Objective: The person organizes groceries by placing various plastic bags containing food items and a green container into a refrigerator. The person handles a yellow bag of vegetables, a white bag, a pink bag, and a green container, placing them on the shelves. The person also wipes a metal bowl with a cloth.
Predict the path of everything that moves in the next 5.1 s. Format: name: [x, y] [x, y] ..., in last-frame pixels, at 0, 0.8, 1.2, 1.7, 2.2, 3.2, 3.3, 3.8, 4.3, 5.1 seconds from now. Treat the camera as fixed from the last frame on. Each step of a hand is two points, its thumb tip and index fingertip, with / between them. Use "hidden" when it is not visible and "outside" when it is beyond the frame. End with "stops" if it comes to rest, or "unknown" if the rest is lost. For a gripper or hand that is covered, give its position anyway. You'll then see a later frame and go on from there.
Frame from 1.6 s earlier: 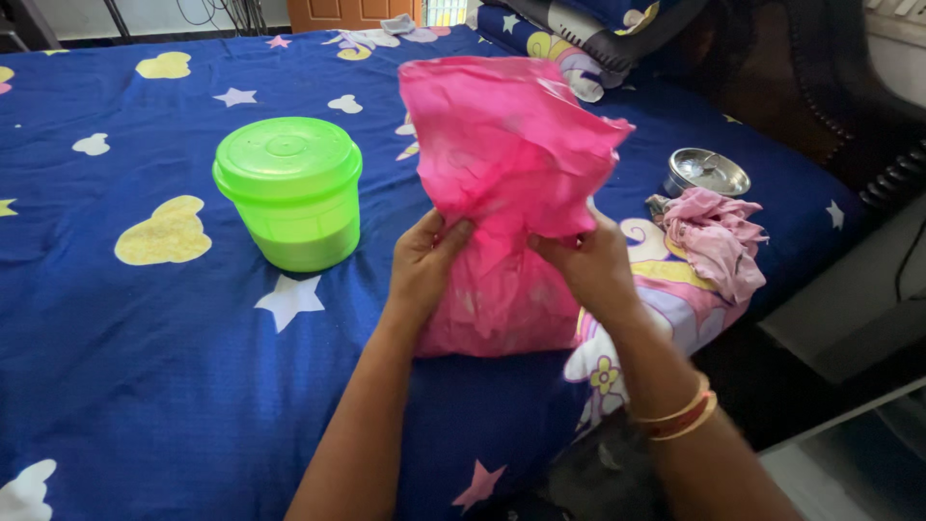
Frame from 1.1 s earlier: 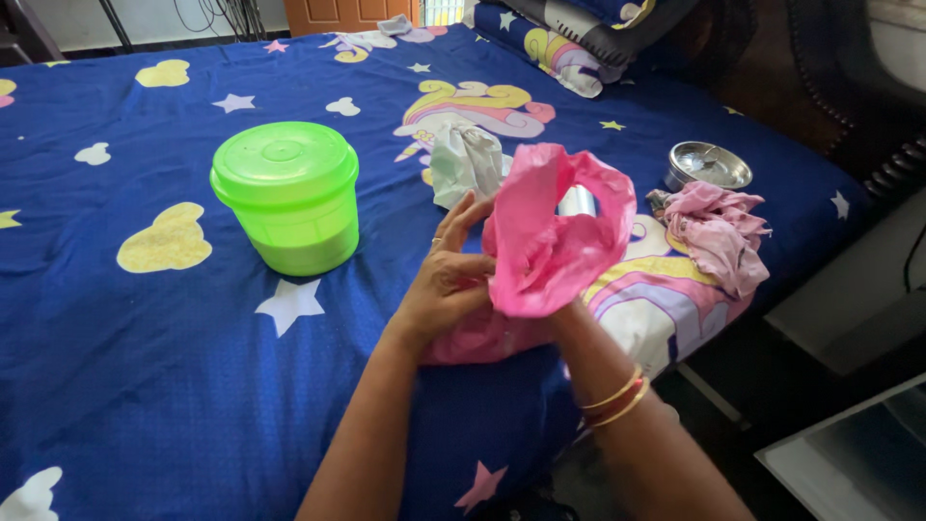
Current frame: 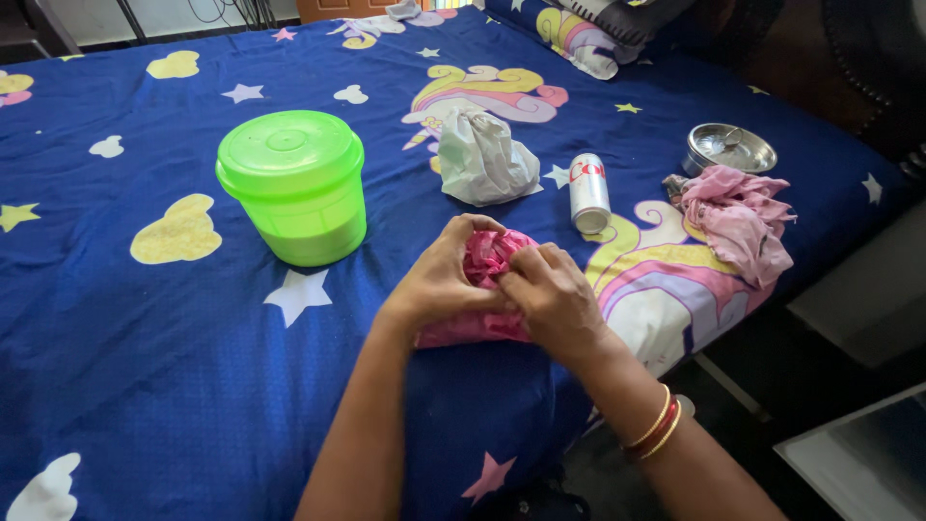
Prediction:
pink plastic bag: [485, 289] [497, 288] [487, 295] [504, 295] [486, 292] [501, 303] [522, 302] [873, 345] outside outside
left hand: [506, 300]/[496, 230] [495, 272]/[499, 247] [502, 289]/[507, 240] [482, 257]/[488, 247] [494, 253]/[486, 239] [474, 281]/[489, 260] [487, 283]/[505, 263] [668, 417]/[690, 373] outside/[865, 390] outside
right hand: [509, 295]/[501, 280] [529, 253]/[528, 248] [528, 267]/[529, 256] [517, 277]/[525, 219] [523, 255]/[525, 255] [507, 283]/[510, 253] [527, 292]/[534, 261] outside outside outside

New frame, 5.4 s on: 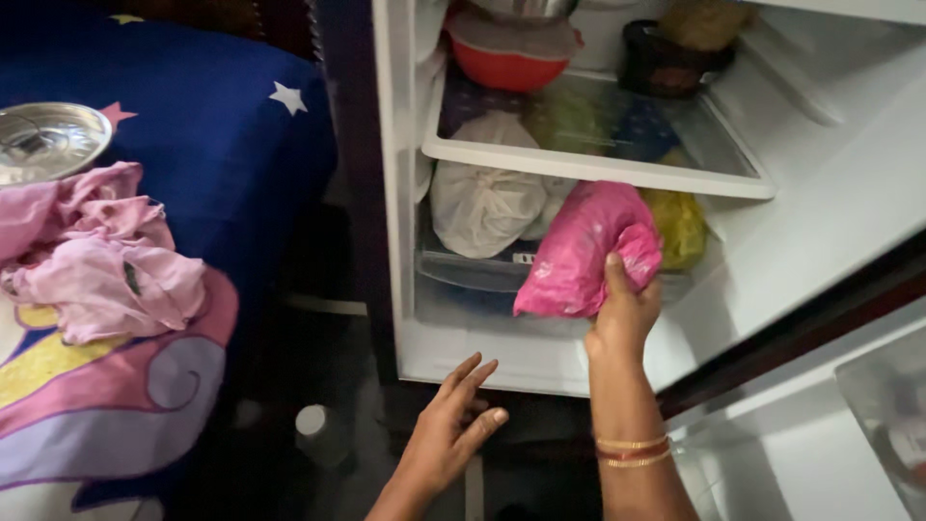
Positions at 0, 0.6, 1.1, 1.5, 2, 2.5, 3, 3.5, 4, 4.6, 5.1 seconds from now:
pink plastic bag: [593, 253] [576, 160] [565, 156] [576, 160] stops
left hand: [501, 412]/[490, 358] [466, 443]/[462, 396] [456, 460]/[458, 403] [431, 473]/[431, 420] outside outside outside outside outside outside outside
right hand: [608, 255]/[634, 243] [601, 146]/[614, 159] [523, 196]/[590, 178] [582, 211]/[643, 188] [129, 468]/[106, 420] outside outside outside outside outside outside

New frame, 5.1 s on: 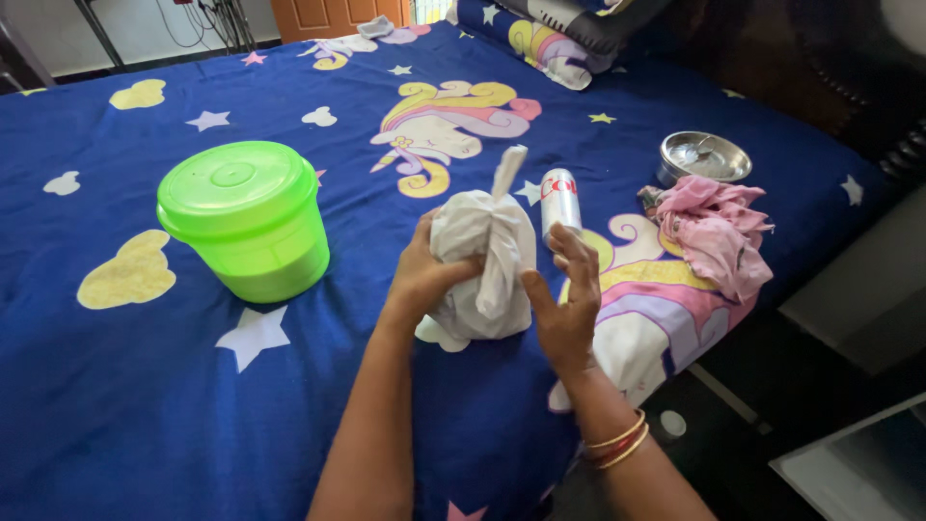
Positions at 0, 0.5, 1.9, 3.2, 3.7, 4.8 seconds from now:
white knotted plastic bag: [485, 265] [475, 280] [859, 426] outside outside outside
left hand: [481, 262]/[450, 207] [489, 259]/[487, 210] [864, 483]/[811, 421] outside outside outside
right hand: [519, 270]/[552, 225] [507, 256]/[518, 248] [899, 498]/[895, 481] outside outside outside

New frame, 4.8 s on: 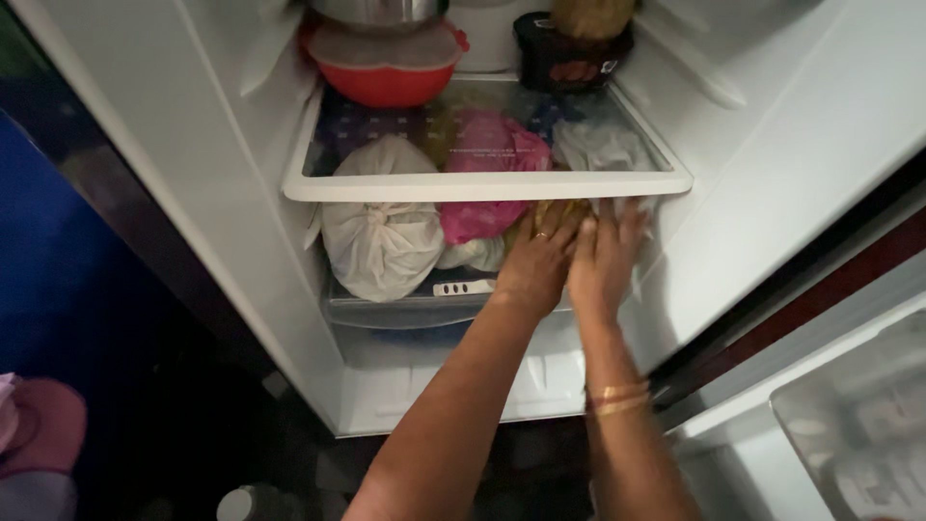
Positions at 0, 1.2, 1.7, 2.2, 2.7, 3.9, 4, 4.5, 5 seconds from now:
white knotted plastic bag: [605, 156] [635, 174] hidden hidden hidden hidden hidden hidden hidden
pink cloth: [7, 410] [7, 410] [7, 410] [7, 410] [7, 410] [7, 410] [7, 410] outside outside
left hand: [564, 266]/[585, 224] outside outside outside outside unknown
right hand: [588, 223]/[607, 196] [495, 330]/[539, 292] outside outside outside outside outside outside outside

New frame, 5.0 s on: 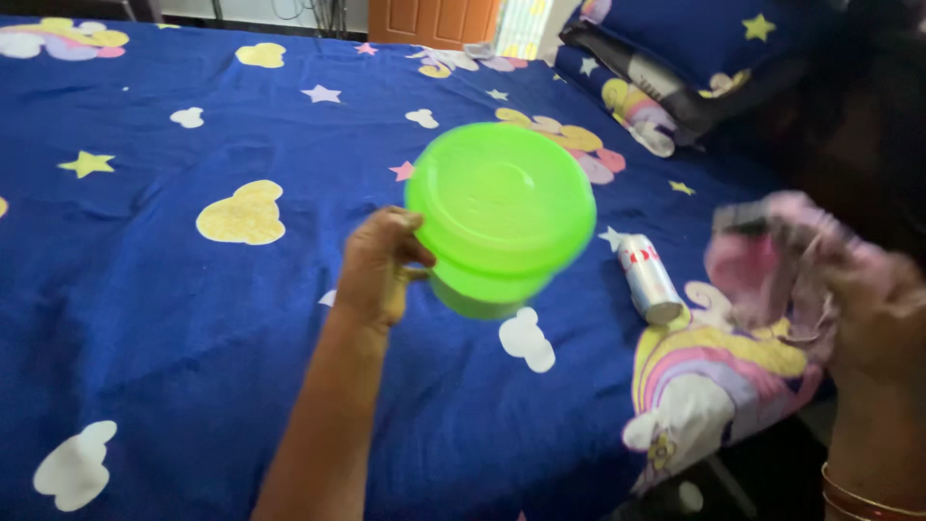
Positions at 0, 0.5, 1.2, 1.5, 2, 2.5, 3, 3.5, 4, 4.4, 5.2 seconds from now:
green lidded container: [496, 217] [607, 376] [581, 345] [582, 346] [578, 349] [591, 355] [600, 353] [585, 364] [626, 355] [632, 346] [646, 335]
pink cloth: [789, 268] [513, 343] [769, 334] [855, 317] [621, 323] [551, 333] [648, 323] [578, 338] [675, 290] [552, 259] [673, 362]
left hand: [405, 219]/[413, 227] [549, 332]/[561, 271] [499, 281]/[499, 302] [496, 283]/[502, 305] [533, 309]/[526, 267] [518, 304]/[528, 263] [526, 309]/[537, 264] [516, 314]/[516, 258] [607, 400]/[617, 346] [606, 415]/[612, 356] [634, 399]/[647, 334]
right hand: [756, 267]/[791, 269] [537, 354]/[528, 294] [711, 283]/[716, 261] [798, 250]/[798, 230] [613, 279]/[603, 256] [553, 327]/[527, 281] [622, 263]/[618, 247] [565, 376]/[537, 345] [674, 265]/[664, 251] [564, 272]/[534, 250] [623, 340]/[683, 323]

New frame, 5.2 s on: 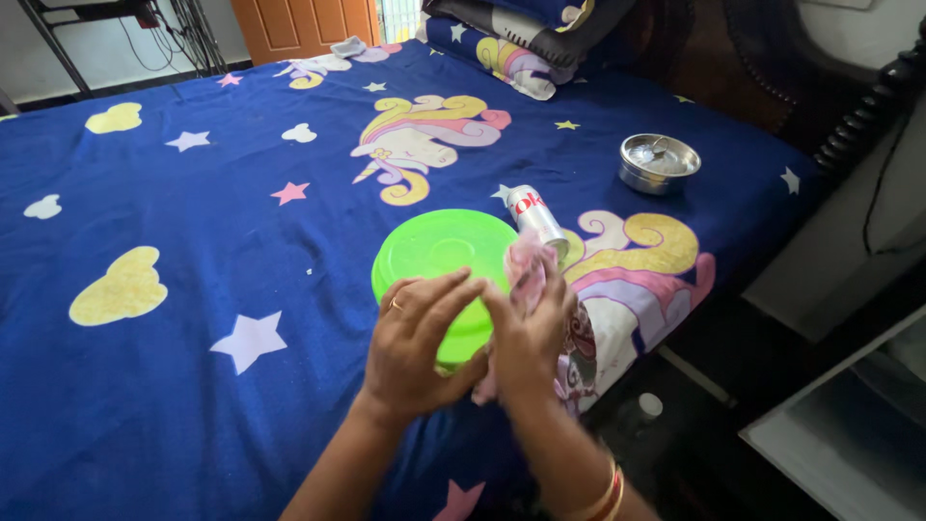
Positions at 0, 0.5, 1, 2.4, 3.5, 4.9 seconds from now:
green lidded container: [446, 285] [459, 296] [439, 271] [419, 261] [305, 232] outside
pink cloth: [538, 297] [526, 256] [529, 295] [515, 316] [422, 317] hidden
left hand: [491, 344]/[476, 281] [457, 351]/[430, 268] [475, 324]/[446, 269] [442, 329]/[368, 267] [365, 301]/[269, 267] [902, 469]/[836, 355]
right hand: [489, 290]/[546, 256] [504, 232]/[471, 216] [476, 275]/[535, 249] [484, 304]/[510, 268] [440, 278]/[401, 274] outside/[922, 461]

